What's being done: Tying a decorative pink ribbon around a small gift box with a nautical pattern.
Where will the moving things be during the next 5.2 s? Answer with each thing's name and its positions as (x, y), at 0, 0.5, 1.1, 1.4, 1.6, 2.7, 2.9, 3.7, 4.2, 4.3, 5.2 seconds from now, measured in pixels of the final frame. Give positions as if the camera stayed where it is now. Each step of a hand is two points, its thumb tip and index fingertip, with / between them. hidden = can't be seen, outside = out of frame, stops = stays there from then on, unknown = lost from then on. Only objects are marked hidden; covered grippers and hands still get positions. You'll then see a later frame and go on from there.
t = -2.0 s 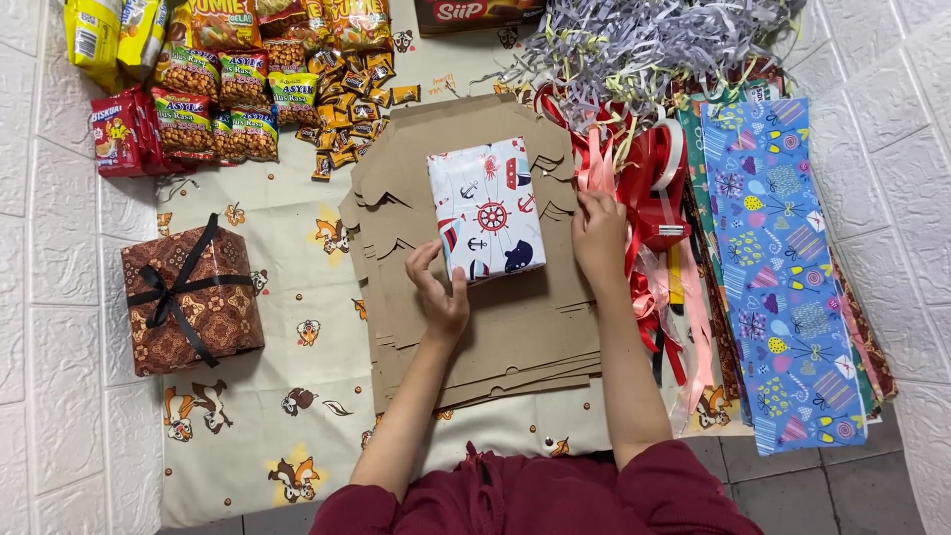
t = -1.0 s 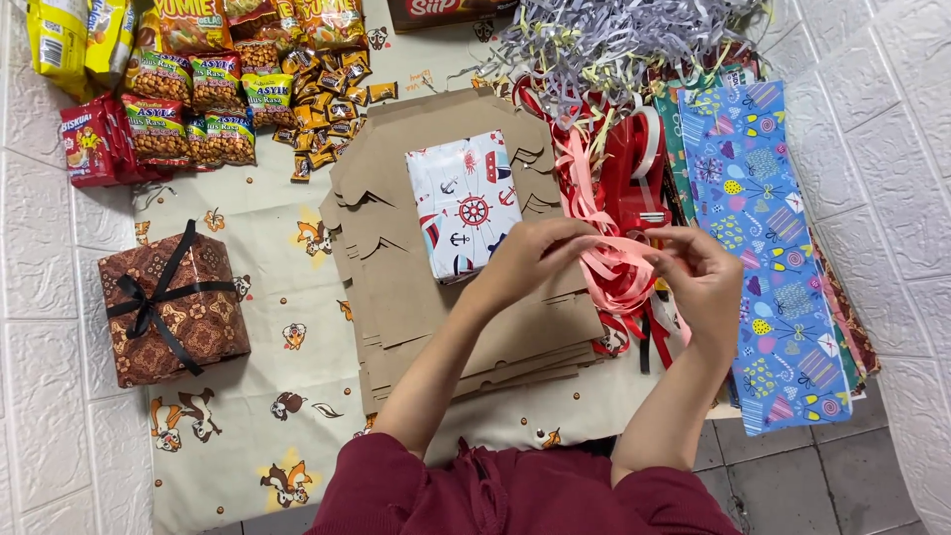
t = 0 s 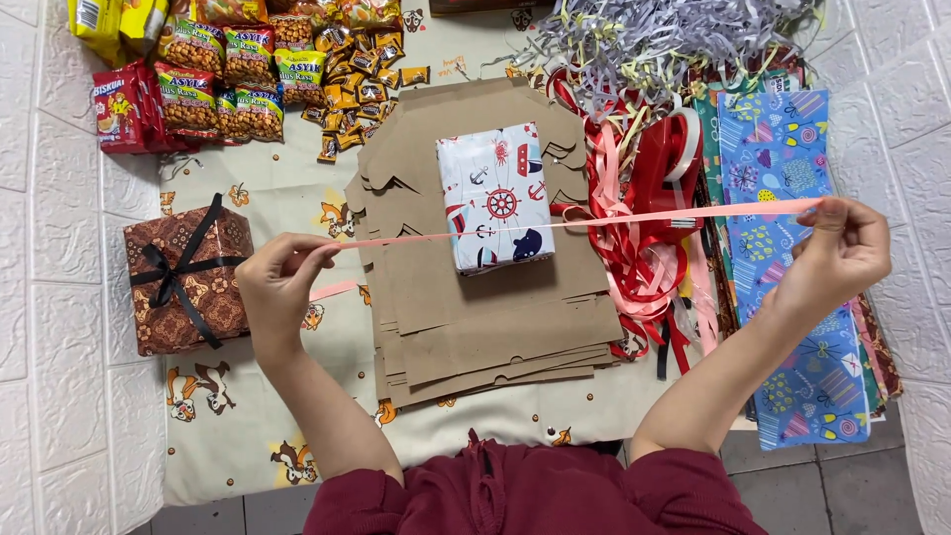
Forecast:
pink satin ribbon: (542, 226) (523, 206) (501, 202) (494, 201) (492, 196) stops
left hand: (333, 242)/(332, 244) (337, 218)/(342, 211) (382, 227)/(377, 226) (387, 240)/(396, 212) (431, 236)/(432, 205) (420, 210)/(431, 194) (426, 197)/(439, 214) (443, 205)/(442, 199) (441, 211)/(441, 189) (441, 210)/(440, 189) (406, 195)/(405, 191)
right hand: (836, 192)/(827, 203) (791, 190)/(782, 181) (634, 203)/(628, 188) (538, 231)/(534, 204) (537, 225)/(537, 197) (540, 213)/(539, 187) (542, 213)/(541, 188) (549, 213)/(545, 188) (543, 199)/(541, 187) (541, 198)/(539, 189) (546, 195)/(550, 195)

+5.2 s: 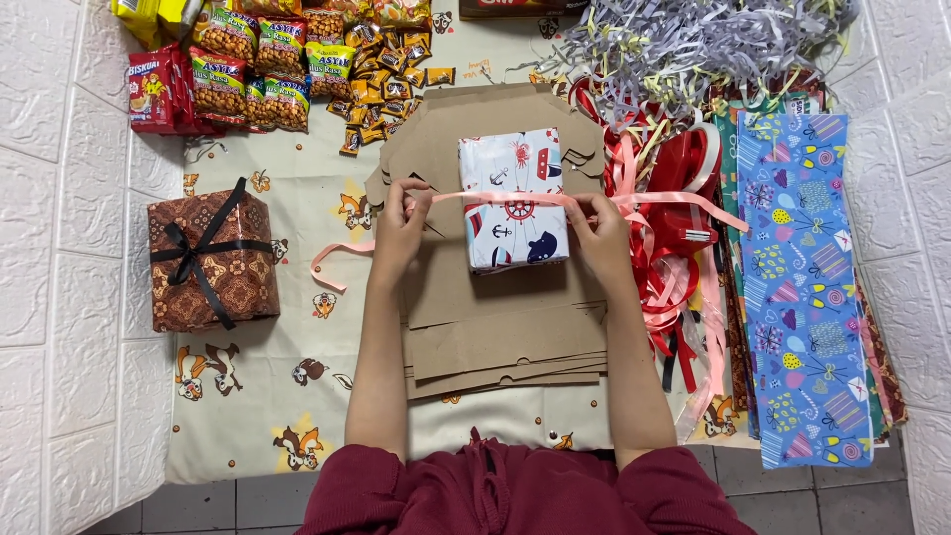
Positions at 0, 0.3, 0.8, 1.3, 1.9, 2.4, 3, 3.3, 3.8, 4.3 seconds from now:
white gift box with nautical pattern: (514, 201) (514, 201) (514, 201) (514, 205) (530, 286) (568, 240) (501, 217) (503, 233) stops
pink satin ribbon: (511, 196) (513, 208) (512, 183) (513, 176) (511, 181) (479, 214) (439, 230) (433, 227) (557, 203) (577, 210)
left hand: (426, 193)/(425, 189) (438, 211)/(433, 210) (445, 197)/(448, 195) (449, 181)/(454, 181) (442, 189)/(449, 191) (445, 239)/(449, 246) (421, 236)/(424, 244) (423, 229)/(425, 234) (441, 228)/(441, 232) (421, 217)/(419, 210)
right hand: (563, 201)/(567, 201) (599, 193)/(591, 190) (560, 228)/(564, 206) (542, 262)/(523, 239) (580, 339)/(555, 325) (626, 304)/(631, 285) (548, 267)/(533, 253) (530, 274)/(530, 247) (575, 202)/(573, 198) (640, 203)/(635, 198)

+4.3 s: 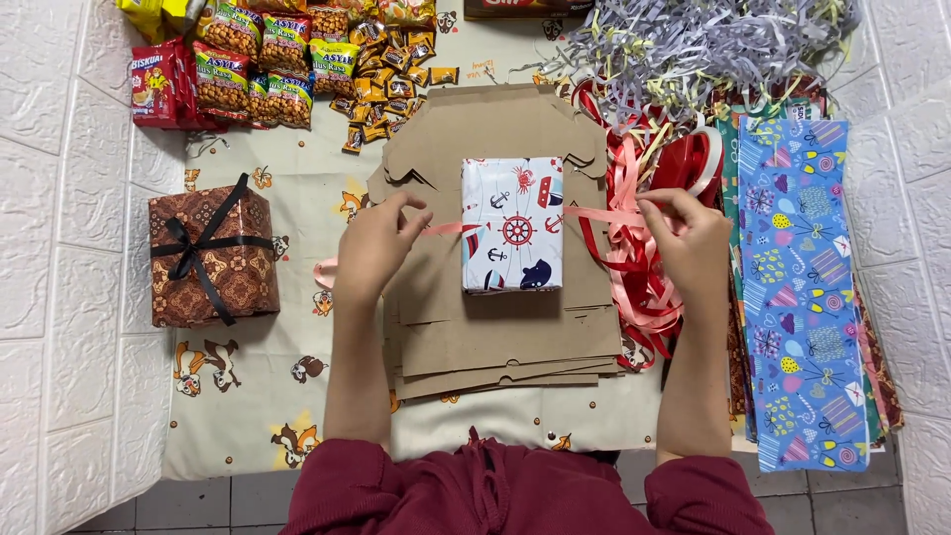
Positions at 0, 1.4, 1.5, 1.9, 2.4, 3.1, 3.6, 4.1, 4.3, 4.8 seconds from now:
pink satin ribbon: (580, 213) (513, 145) (523, 111) (511, 134) (516, 127) (557, 221) (539, 177) (520, 183) (556, 191) (503, 183)
left hand: (423, 217)/(421, 210) (554, 91)/(556, 97) (540, 92)/(556, 65) (560, 66)/(560, 63) (557, 64)/(555, 60) (604, 149)/(601, 141) (500, 195)/(526, 150) (543, 195)/(543, 182) (524, 182)/(545, 153) (480, 147)/(520, 182)
right hand: (643, 206)/(637, 201) (564, 129)/(568, 137) (576, 119)/(570, 130) (570, 169)/(558, 98) (593, 172)/(577, 139) (517, 190)/(505, 180) (512, 146)/(494, 175) (490, 165)/(461, 136) (502, 191)/(541, 67) (532, 232)/(529, 182)

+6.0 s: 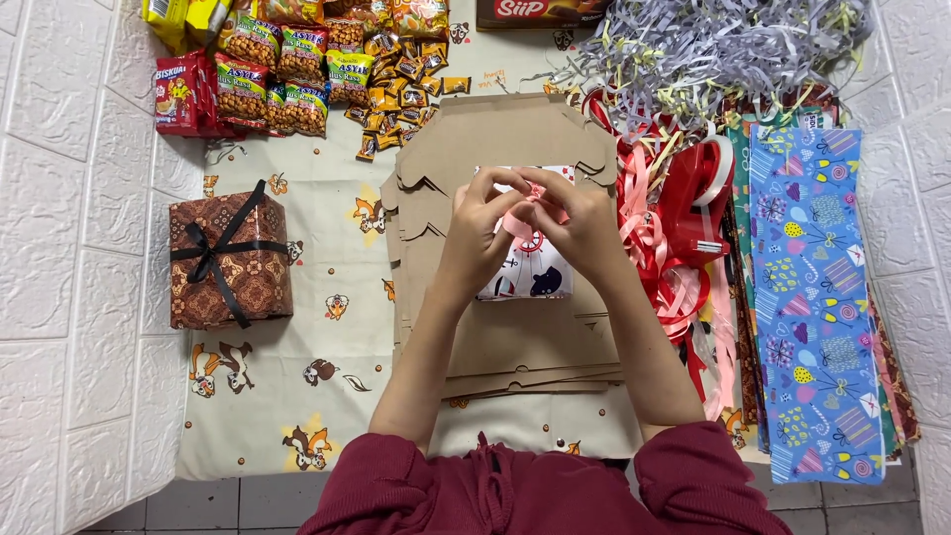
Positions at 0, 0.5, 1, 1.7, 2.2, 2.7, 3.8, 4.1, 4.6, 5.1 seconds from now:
left hand: (531, 202)/(528, 225) (432, 217)/(490, 248) (457, 267)/(480, 294) (485, 364)/(486, 352) (502, 243)/(486, 236) (509, 244)/(491, 247) (508, 256)/(514, 248) (513, 259)/(519, 252) (527, 260)/(531, 256) (523, 278)/(520, 253)
right hand: (529, 202)/(516, 173) (574, 163)/(563, 143) (587, 148)/(580, 134) (590, 175)/(578, 164) (600, 198)/(587, 190) (556, 216)/(557, 214) (533, 207)/(548, 205) (527, 204)/(539, 206) (525, 192)/(536, 198) (523, 193)/(535, 198)

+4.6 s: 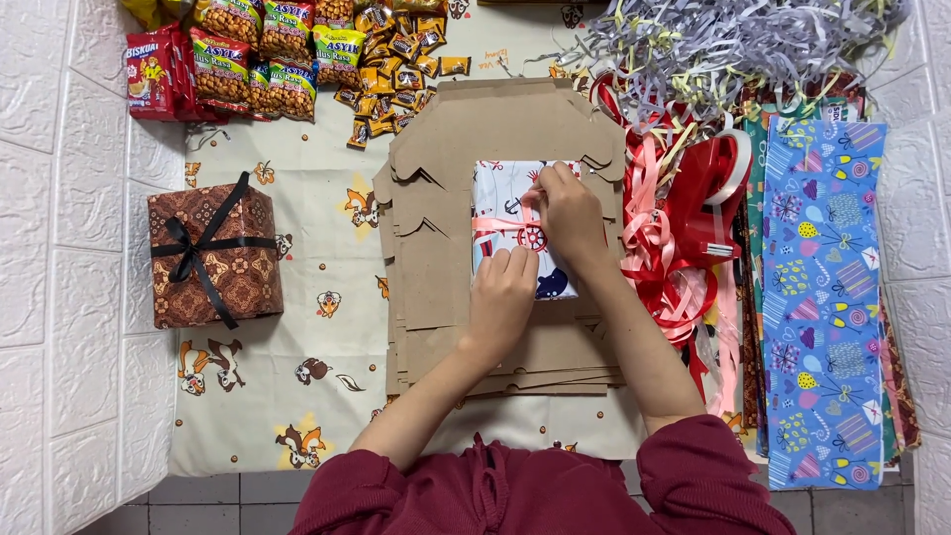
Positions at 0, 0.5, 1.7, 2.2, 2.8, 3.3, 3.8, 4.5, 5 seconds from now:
pink satin ribbon: (517, 226) (515, 224) (514, 245) (520, 236) (515, 224) (523, 231) (507, 234) stops
left hand: (526, 262)/(530, 258) (521, 284)/(518, 257) (505, 281)/(506, 274) (522, 244)/(519, 238) (513, 215)/(521, 214) (513, 218)/(521, 219) (506, 214)/(511, 210) (501, 215)/(505, 210) (497, 216)/(504, 208)
right hand: (524, 190)/(536, 196) (522, 191)/(535, 196) (517, 210)/(530, 217) (516, 212)/(531, 216) (520, 211)/(531, 216) (527, 204)/(542, 205) (511, 249)/(512, 243) (514, 229)/(514, 217) (515, 232)/(519, 223)

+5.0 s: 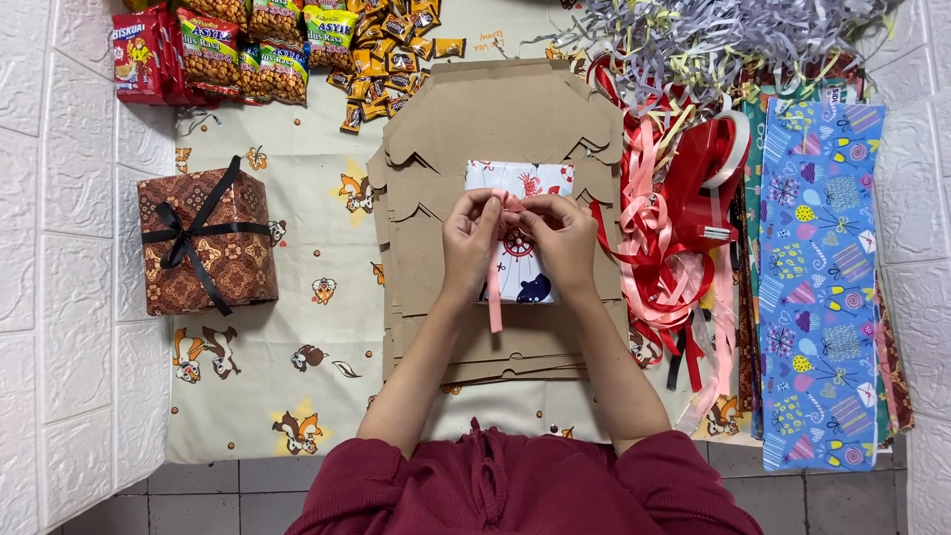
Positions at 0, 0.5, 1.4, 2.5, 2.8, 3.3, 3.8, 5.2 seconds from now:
left hand: (496, 199)/(502, 191) (504, 198)/(508, 189) (500, 223)/(518, 213) (492, 192)/(510, 205) (495, 191)/(516, 210) (526, 226)/(515, 204) (510, 203)/(516, 201) (511, 211)/(517, 214)
right hand: (514, 216)/(518, 207) (510, 220)/(516, 212) (519, 220)/(529, 211) (507, 220)/(529, 200) (509, 224)/(527, 195) (513, 214)/(546, 209) (548, 207)/(554, 200) (523, 206)/(518, 207)

